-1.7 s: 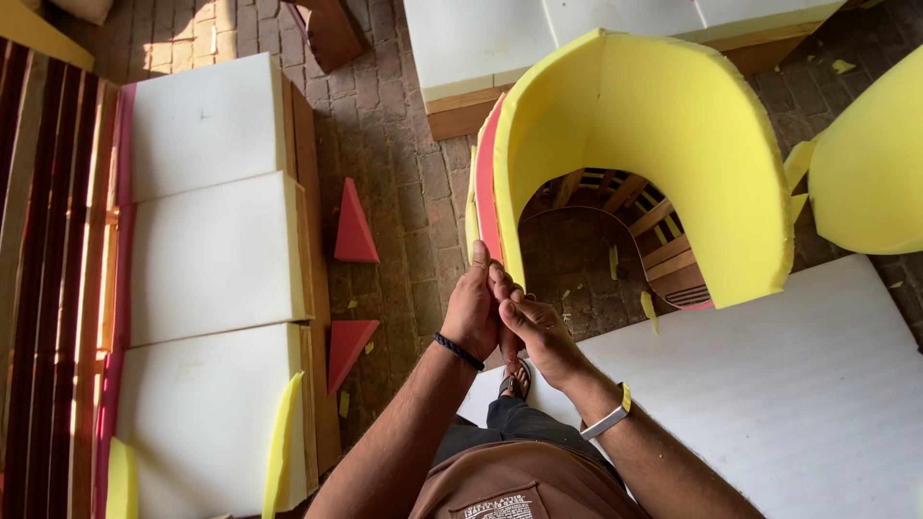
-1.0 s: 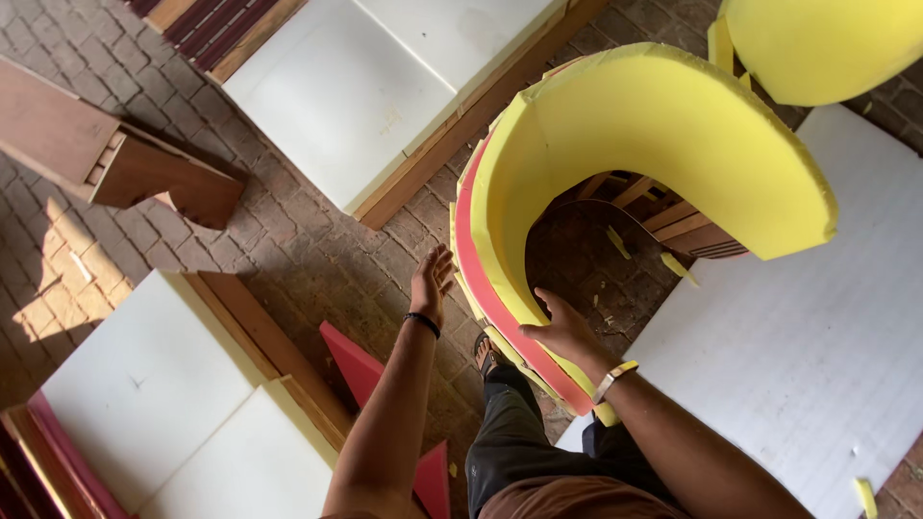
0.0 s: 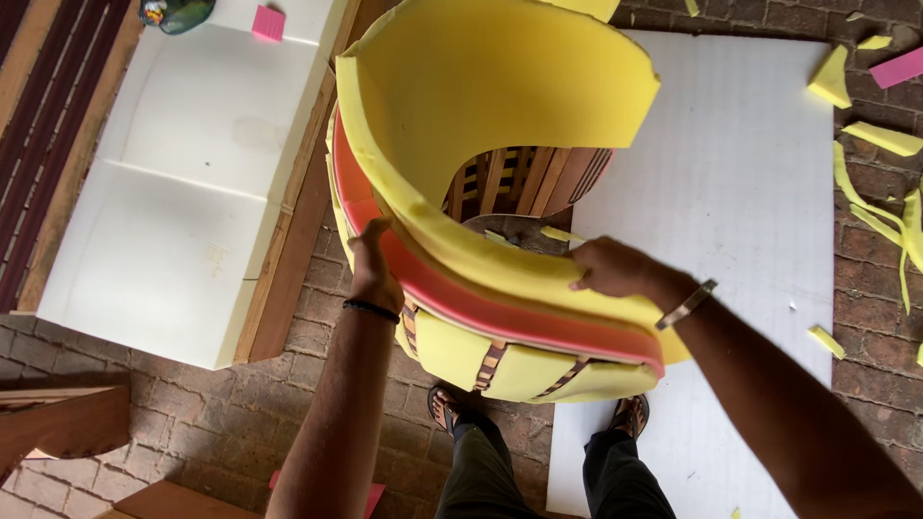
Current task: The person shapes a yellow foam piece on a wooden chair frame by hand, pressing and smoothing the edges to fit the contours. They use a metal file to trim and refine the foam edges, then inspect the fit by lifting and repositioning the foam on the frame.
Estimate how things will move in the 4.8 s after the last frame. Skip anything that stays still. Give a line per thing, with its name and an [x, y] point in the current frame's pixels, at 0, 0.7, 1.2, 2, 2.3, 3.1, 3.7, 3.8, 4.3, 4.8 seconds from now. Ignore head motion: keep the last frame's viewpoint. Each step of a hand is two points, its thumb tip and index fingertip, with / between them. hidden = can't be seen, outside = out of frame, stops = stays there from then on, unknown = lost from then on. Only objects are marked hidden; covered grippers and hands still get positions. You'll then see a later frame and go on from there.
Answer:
curved wooden chair frame padded with yellow foam: [454, 216] [637, 271] [746, 366] [772, 389] [791, 396] [847, 451] [847, 487] [852, 494] [847, 479] [867, 475]
left hand: [393, 217]/[373, 223] [686, 291]/[631, 300] [850, 513]/[824, 484] outside/[780, 505] [821, 494]/[788, 475] [745, 509]/[673, 480] outside/[768, 497] outside/[822, 508] outside outside/[793, 504]
right hand: [569, 290]/[558, 266] [828, 208]/[802, 193] [804, 395]/[787, 368] [815, 400]/[793, 394] [879, 415]/[854, 411] outside/[891, 450] outside/[853, 507] outside/[857, 514] outside outside

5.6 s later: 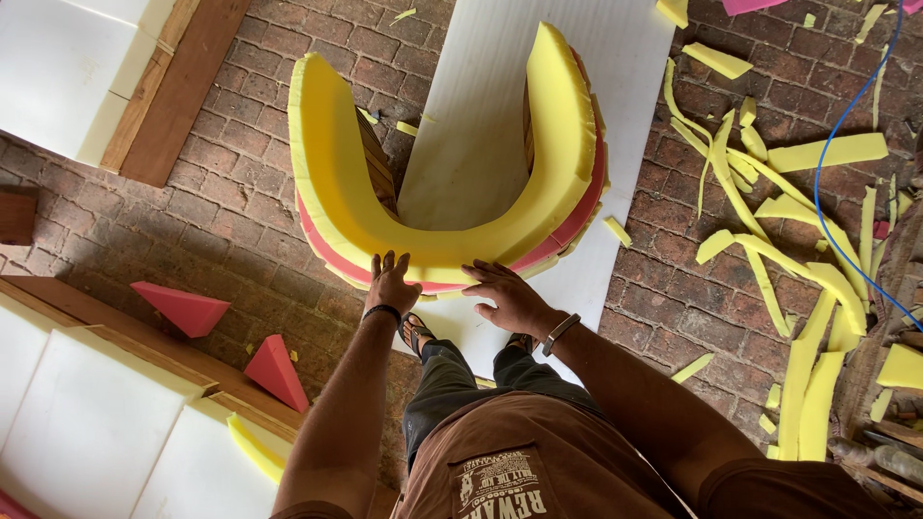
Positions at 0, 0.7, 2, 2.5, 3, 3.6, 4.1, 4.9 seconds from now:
curved wooden chair frame padded with yellow foam: [447, 223] [447, 223] [447, 223] [447, 223] [447, 223] [450, 209] [454, 202] [524, 140]
left hand: [418, 286]/[407, 246] [412, 290]/[407, 244] [416, 290]/[404, 245] [420, 288]/[401, 242] [398, 287]/[375, 277] [367, 272]/[373, 279] [365, 274]/[377, 275] [455, 202]/[454, 198]
right hand: [473, 309]/[460, 291] [474, 303]/[460, 290] [481, 284]/[473, 275] [571, 260]/[557, 262] [552, 246]/[545, 251] [543, 240]/[546, 246] [549, 235]/[549, 242] [564, 10]/[563, 24]

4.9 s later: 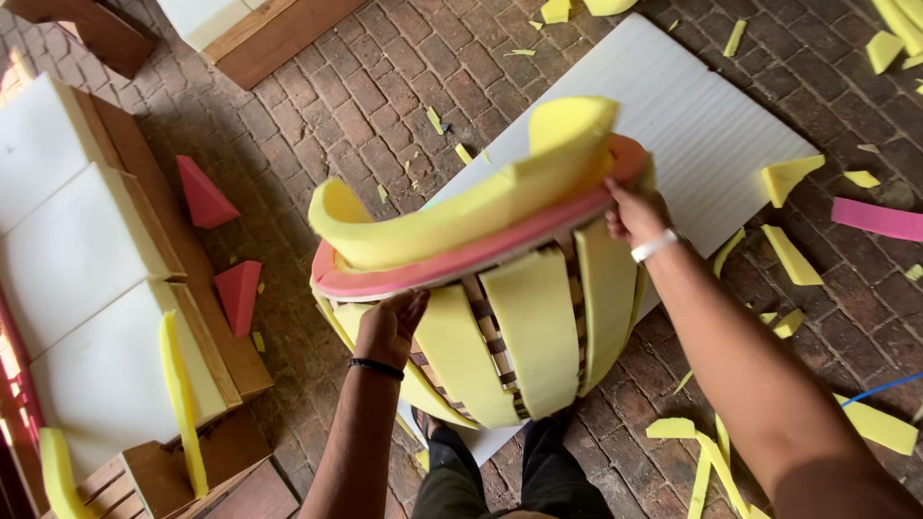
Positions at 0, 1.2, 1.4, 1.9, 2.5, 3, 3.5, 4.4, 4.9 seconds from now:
curved wooden chair frame padded with yellow foam: [490, 274] [405, 245] [405, 246] [410, 250] [421, 263] [466, 279] [463, 266] stops
left hand: [405, 288]/[410, 282] [401, 269]/[350, 255] [400, 273]/[354, 261] [418, 300]/[375, 289] [434, 340]/[390, 324] [422, 317]/[395, 282] [420, 347]/[389, 327] [464, 405]/[452, 385] [476, 382]/[474, 339]
right hand: [603, 175]/[598, 185] [452, 232]/[466, 195] [454, 231]/[468, 195] [522, 192]/[530, 191] [550, 218]/[562, 226] [578, 274]/[595, 279] [518, 325]/[545, 290] [528, 346]/[533, 321] [514, 360]/[509, 348]

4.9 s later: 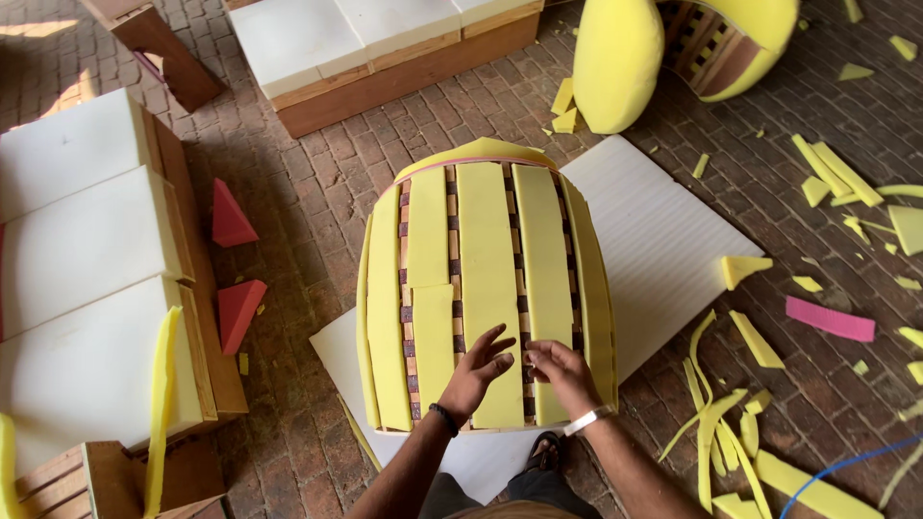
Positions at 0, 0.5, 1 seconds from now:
left hand: [507, 357]/[503, 330] [503, 401]/[522, 365] [507, 458]/[532, 422]
right hand: [534, 352]/[528, 347] [536, 369]/[513, 354] [555, 408]/[520, 420]

